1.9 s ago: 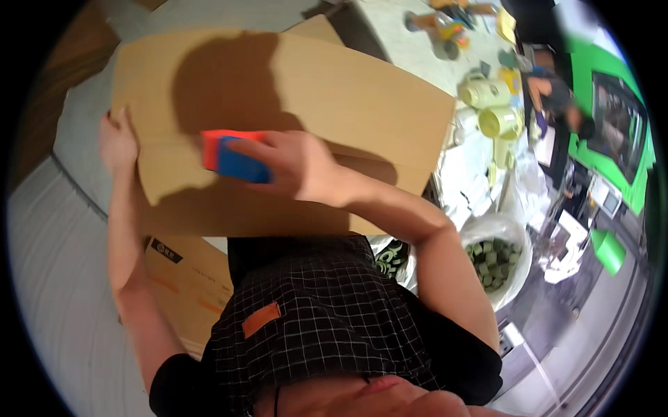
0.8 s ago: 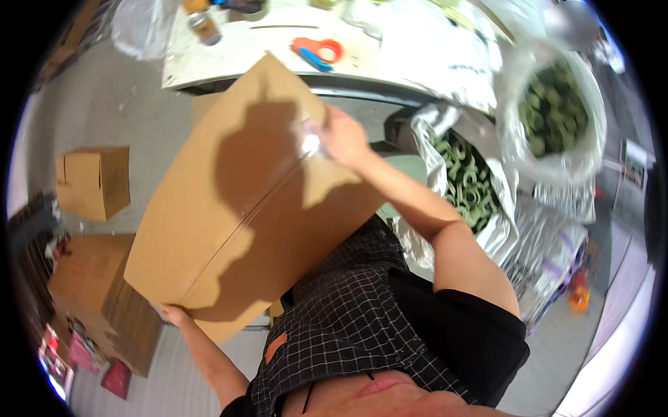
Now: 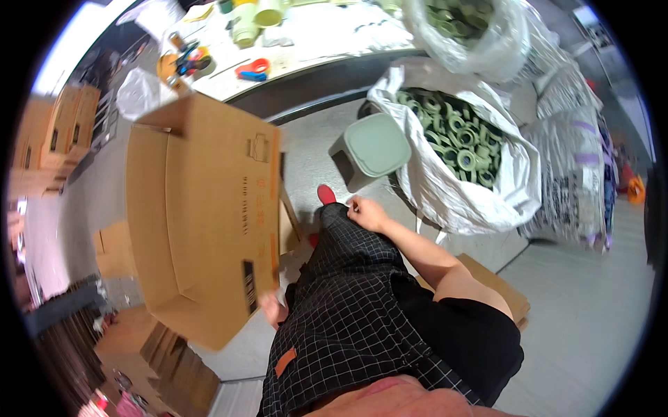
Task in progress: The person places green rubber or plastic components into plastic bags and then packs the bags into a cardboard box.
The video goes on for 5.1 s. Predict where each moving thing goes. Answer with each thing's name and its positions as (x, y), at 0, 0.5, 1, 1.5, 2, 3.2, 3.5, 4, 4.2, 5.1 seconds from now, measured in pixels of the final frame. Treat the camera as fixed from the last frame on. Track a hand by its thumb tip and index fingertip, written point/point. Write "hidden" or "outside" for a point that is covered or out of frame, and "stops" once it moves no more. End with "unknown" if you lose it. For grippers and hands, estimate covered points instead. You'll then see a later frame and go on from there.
large cardboard box: (204, 219) (216, 206) (233, 197) (233, 197) (233, 197) (233, 197) (233, 197) (233, 197) (233, 197) (211, 208)
white sack of green rings: (454, 144) (454, 144) (464, 151) (457, 158) (466, 151) (450, 157) (450, 142) (477, 121) (476, 126) (445, 112)
left hand: (274, 297)/(261, 290) (252, 254)/(241, 255) (413, 215)/(413, 190) (407, 178)/(407, 175) (415, 202)/(413, 202) (423, 215)/(422, 214) (444, 194)/(443, 195) (508, 175)/(503, 173) (487, 175)/(483, 167) (267, 196)/(244, 179)
right hand: (348, 209)/(350, 201) (413, 227)/(414, 219) (494, 177)/(497, 181) (501, 176)/(501, 181) (510, 193)/(512, 192) (455, 246)/(457, 239) (479, 222)/(481, 221) (542, 163)/(540, 162) (529, 184)/(528, 182) (380, 151)/(378, 148)

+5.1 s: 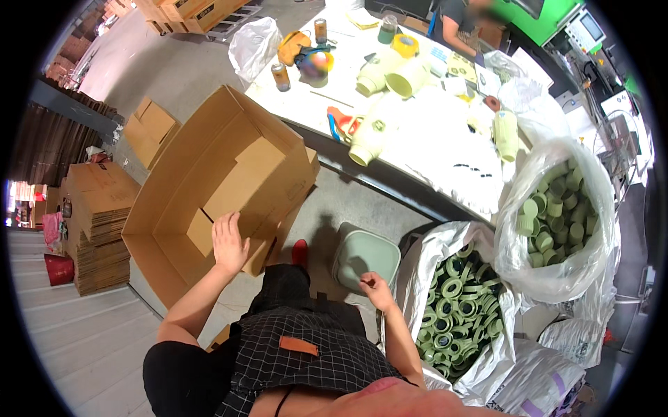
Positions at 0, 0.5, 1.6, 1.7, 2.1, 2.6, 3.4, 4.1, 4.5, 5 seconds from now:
large cardboard box: (217, 193) (217, 175) (261, 194) (263, 194) (244, 204) (232, 196) (269, 182) (306, 162) stops
pale green thermos body: (374, 136) (374, 136) (374, 136) (374, 136) (374, 136) (374, 136) (381, 128) (381, 128) (403, 193) (408, 201)
left hand: (248, 239)/(242, 214) (242, 201)/(239, 190) (293, 207)/(292, 195) (282, 197)/(281, 185) (312, 214)/(309, 195) (276, 186)/(262, 176) (315, 179)/(307, 176) (363, 164)/(352, 145) (377, 173)/(375, 159) (379, 181)/(383, 181)
right hand: (366, 281)/(368, 277) (380, 312)/(377, 312) unknown

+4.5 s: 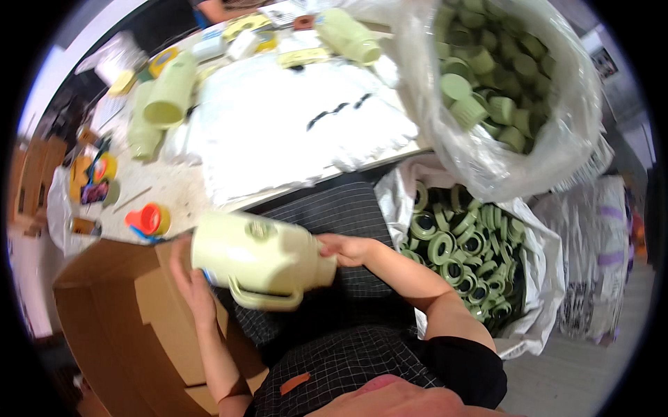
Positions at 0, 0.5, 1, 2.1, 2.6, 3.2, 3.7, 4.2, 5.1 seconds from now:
pale green thermos body: (259, 257) (287, 242) (261, 236) (289, 251) (309, 260) (318, 259) (301, 282) (309, 276) (316, 266)
green cup-shaped cap: (470, 111) (478, 117) (341, 241) (292, 313) (293, 317) (290, 310) (285, 310) (278, 309) (282, 298)
green ring base: hidden hidden hidden hidden (421, 249) (408, 253) (328, 249) (340, 244) (350, 239)
left hand: (206, 264)/(191, 247) (233, 256)/(242, 245) (189, 247)/(194, 235) (274, 252)/(256, 226) (276, 270)/(274, 254) (276, 267)/(281, 255) (280, 288)/(282, 266) (319, 300)/(305, 276) (270, 131)/(265, 128)
right hand: (314, 247)/(296, 243) (463, 119)/(497, 114) (348, 246)/(345, 219) (353, 235)/(358, 232) (408, 248)/(423, 238) (398, 250)/(403, 251) (347, 283)/(331, 242) (344, 256)/(339, 225) (347, 239)/(338, 203)

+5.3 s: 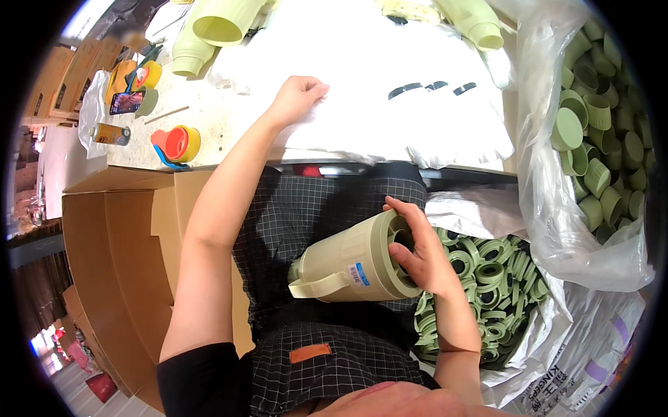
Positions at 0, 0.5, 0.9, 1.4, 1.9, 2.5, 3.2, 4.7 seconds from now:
pale green thermos body: (350, 261) (356, 258) (356, 258) (321, 227) (185, 311) (204, 359) stops
pale green thermos body: (228, 19) (228, 19) (228, 19) (228, 19) (228, 19) (228, 19) (217, 7) (341, 269)
green cup-shaped cap: (296, 273) (298, 278) (298, 278) (228, 324) (185, 351) (204, 377) stops
green cup-shaped cap: (567, 129) (567, 129) (567, 129) (567, 129) (567, 129) (577, 140) (416, 240) (290, 303)
green ring base: (400, 253) (400, 251) (400, 251) (322, 196) (180, 291) hidden hidden hidden
clear plastic bag: (329, 104) (395, 175) (398, 183) (329, 211) (185, 305) (203, 356) stops
left hand: (327, 90)/(325, 93) (381, 147)/(389, 158) (344, 187)/(339, 184) (287, 276)/(275, 258) (177, 316)/(173, 301) (194, 312)/(184, 295) (231, 21)/(229, 25) (307, 253)/(306, 233)
right hand: (388, 242)/(389, 205) (422, 165)/(419, 162) (457, 196)/(453, 198) (330, 282)/(336, 253) (276, 320)/(253, 293) (550, 147)/(577, 135) (404, 259)/(425, 221) (442, 248)/(456, 243)

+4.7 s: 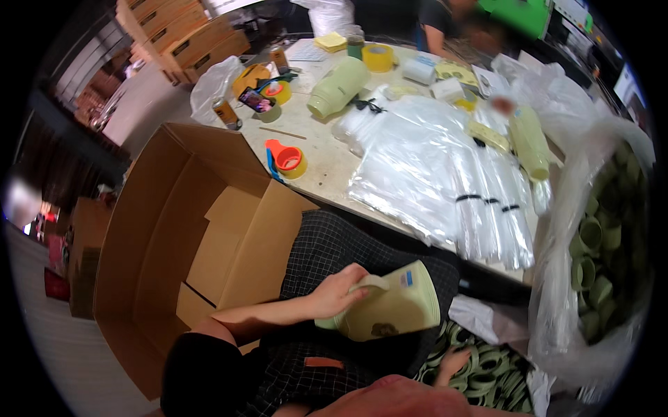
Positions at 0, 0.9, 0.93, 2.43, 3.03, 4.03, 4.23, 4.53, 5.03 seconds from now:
pale green thermos body: (388, 304) (392, 295) (399, 293) (394, 303) (413, 313) (406, 295) (402, 297) stops
green cup-shaped cap: (327, 318) (335, 318) (341, 315) hidden hidden (367, 287) (361, 291) (359, 291) (358, 304)
green ring base: hidden hidden hidden (427, 290) (448, 310) (436, 303) (436, 303) (433, 302) (437, 298)
clear plastic bag: hidden hidden hidden hidden hidden (434, 187) (425, 190) (428, 190) (463, 259)
left hand: (365, 285)/(370, 271) (381, 279)/(387, 268) (382, 278)/(389, 266) (361, 301)/(371, 273) (366, 303)/(384, 295) (424, 199)/(421, 198) (426, 193)/(422, 191) (426, 186)/(423, 190) (450, 254)/(447, 266)
right hand: (451, 347)/(464, 347) (447, 359)/(465, 355) (457, 358)/(475, 355) (412, 312)/(428, 285) (450, 291)/(459, 275) (432, 290)/(439, 264) (432, 283)/(437, 264) (427, 263)/(429, 254) (444, 266)/(453, 255)

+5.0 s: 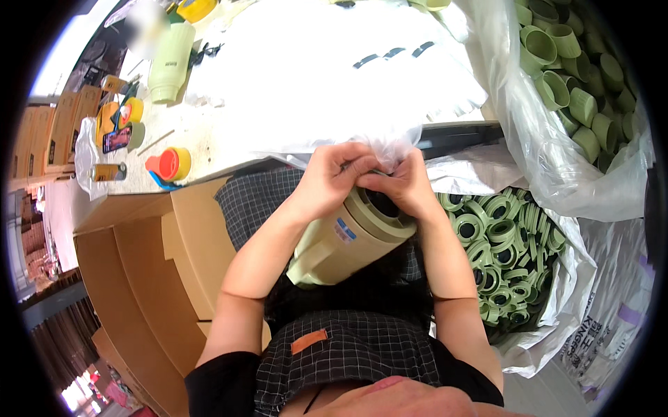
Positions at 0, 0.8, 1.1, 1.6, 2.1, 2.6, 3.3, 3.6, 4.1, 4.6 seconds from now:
pale green thermos body: (344, 238) (298, 218) (181, 312) (236, 349) hidden hidden hidden hidden hidden hidden
pale green thermos body: (171, 62) (171, 62) (171, 62) (171, 62) (171, 62) (167, 57) (345, 255) (336, 222) (307, 208) (270, 228)
green cup-shaped cap: (299, 275) (215, 351) (200, 364) (232, 371) hidden hidden hidden hidden hidden hidden
green cup-shaped cap: hidden hidden hidden hidden hidden hidden (564, 97) (560, 96) (389, 206) (353, 291)
green ring base: (380, 208) (302, 169) (165, 285) hidden hidden hidden hidden hidden hidden hidden
clear plastic bag: (381, 146) (302, 208) (177, 310) (235, 345) hidden hidden hidden hidden hidden hidden
left hand: (360, 151)/(369, 165) (283, 268)/(267, 251) (177, 336)/(159, 322) (251, 353)/(252, 343) (166, 137)/(146, 120) (166, 80)/(134, 78) (286, 243)/(289, 243) (262, 223)/(274, 218) (243, 221)/(258, 209) (137, 237)/(179, 206)
right hand: (366, 165)/(370, 144) (331, 278)/(324, 249) (295, 323)/(278, 310) (318, 267)/(314, 267) (352, 216)/(349, 211) (330, 221)/(327, 213) (464, 138)/(476, 112) (528, 96)/(542, 91) (430, 186)/(405, 152) (356, 271)/(361, 241)

